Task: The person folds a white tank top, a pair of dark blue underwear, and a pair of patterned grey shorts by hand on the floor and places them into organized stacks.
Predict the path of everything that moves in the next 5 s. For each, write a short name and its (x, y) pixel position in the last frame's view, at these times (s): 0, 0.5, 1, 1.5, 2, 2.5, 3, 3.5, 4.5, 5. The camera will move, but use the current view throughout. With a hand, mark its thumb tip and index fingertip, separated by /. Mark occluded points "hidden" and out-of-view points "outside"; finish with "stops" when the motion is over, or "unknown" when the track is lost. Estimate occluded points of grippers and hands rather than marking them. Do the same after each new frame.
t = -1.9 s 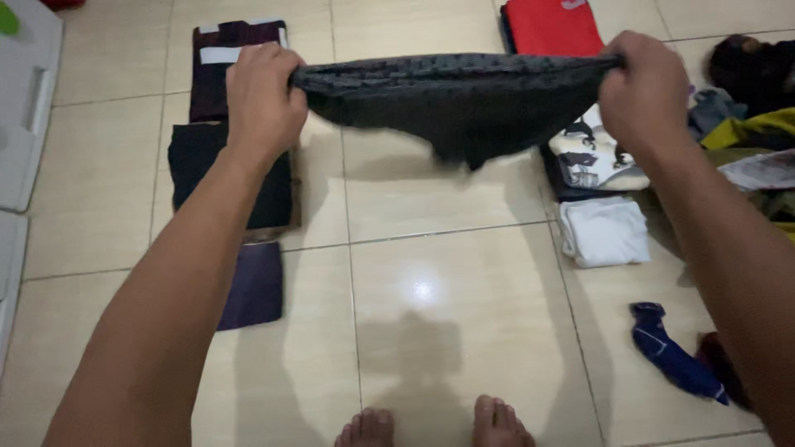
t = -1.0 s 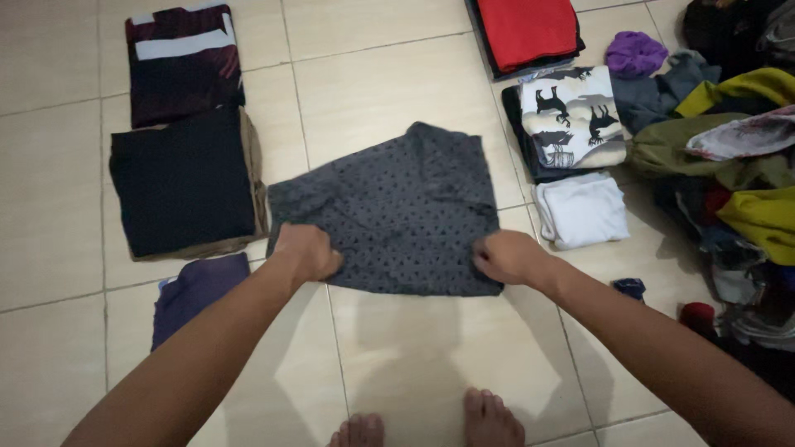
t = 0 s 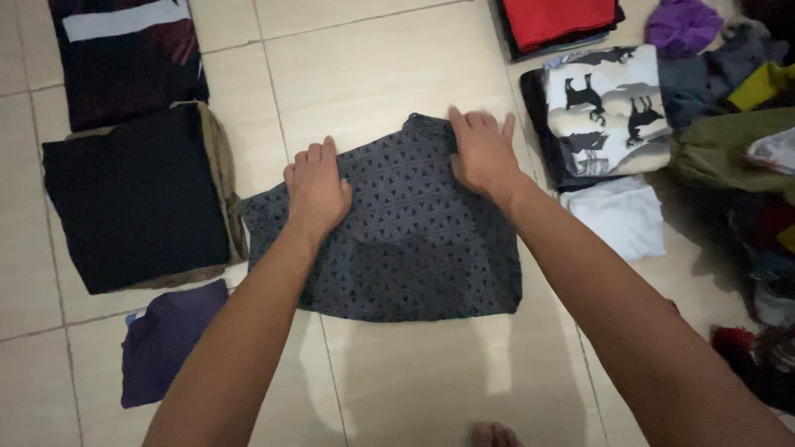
grey patterned shorts: (395, 230) (391, 254) (381, 264) (384, 260) (390, 268) (450, 269) (435, 258) (423, 233) (422, 210) (420, 216)
left hand: (342, 180)/(328, 141) (324, 222)/(337, 198) (297, 274)/(255, 253) (309, 277)/(243, 236) (294, 269)/(271, 269) (459, 309)/(446, 269) (401, 204)/(415, 167) (365, 174)/(365, 165) (392, 270)/(394, 247) (400, 251)/(387, 232)
right hand: (454, 154)/(450, 115) (479, 235)/(466, 209) (461, 253)/(459, 236) (429, 298)/(415, 254) (420, 301)/(420, 278) (463, 257)/(464, 236) (439, 259)/(500, 202) (465, 230)/(478, 165) (421, 231)/(467, 169) (442, 218)/(452, 175)

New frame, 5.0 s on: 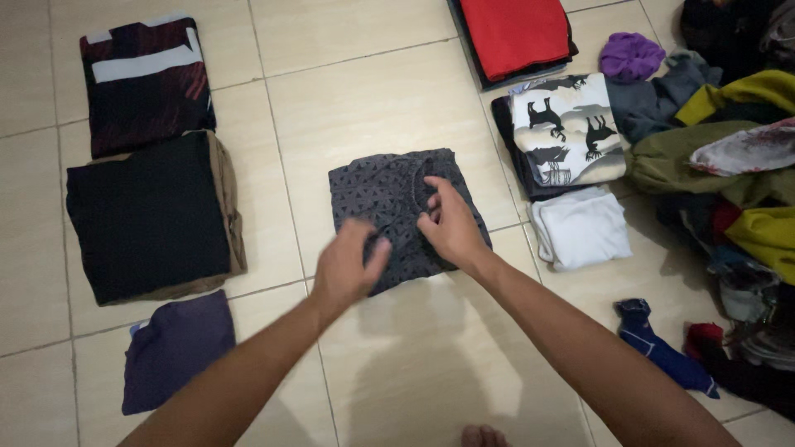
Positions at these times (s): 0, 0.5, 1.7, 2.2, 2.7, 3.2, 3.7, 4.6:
grey patterned shorts: (400, 217) (396, 219) (380, 181) (379, 194) (373, 207) (384, 200) (386, 198) (298, 249)
left hand: (382, 248)/(371, 232) (328, 179)/(324, 173) (394, 199)/(364, 159) (370, 263)/(342, 243) (370, 293)/(358, 273) (444, 272)/(395, 206) (424, 256)/(397, 204) (231, 204)/(288, 213)
right hand: (421, 219)/(428, 181) (412, 217)/(421, 183) (389, 207)/(396, 211) (373, 259)/(367, 246) (393, 261)/(380, 253) (435, 192)/(433, 187) (432, 216)/(454, 209) (359, 197)/(353, 201)

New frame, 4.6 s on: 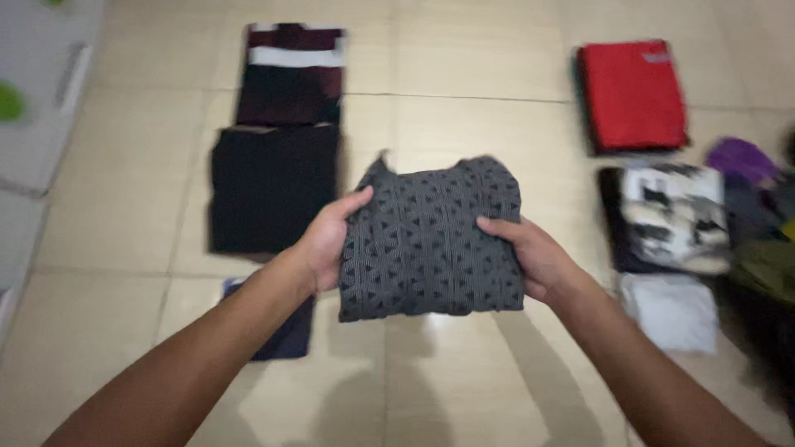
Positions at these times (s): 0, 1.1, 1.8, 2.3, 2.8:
grey patterned shorts: (431, 242) (90, 226) (106, 196) (119, 166) (119, 166)
left hand: (370, 189)/(408, 210) (144, 257)/(90, 242) (169, 188)/(128, 173) (198, 167)/(142, 143) (187, 164)/(153, 143)
right hand: (482, 214)/(460, 216) (168, 273)/(159, 242) (170, 237)/(160, 219) (244, 200)/(249, 153) (245, 202)/(256, 154)

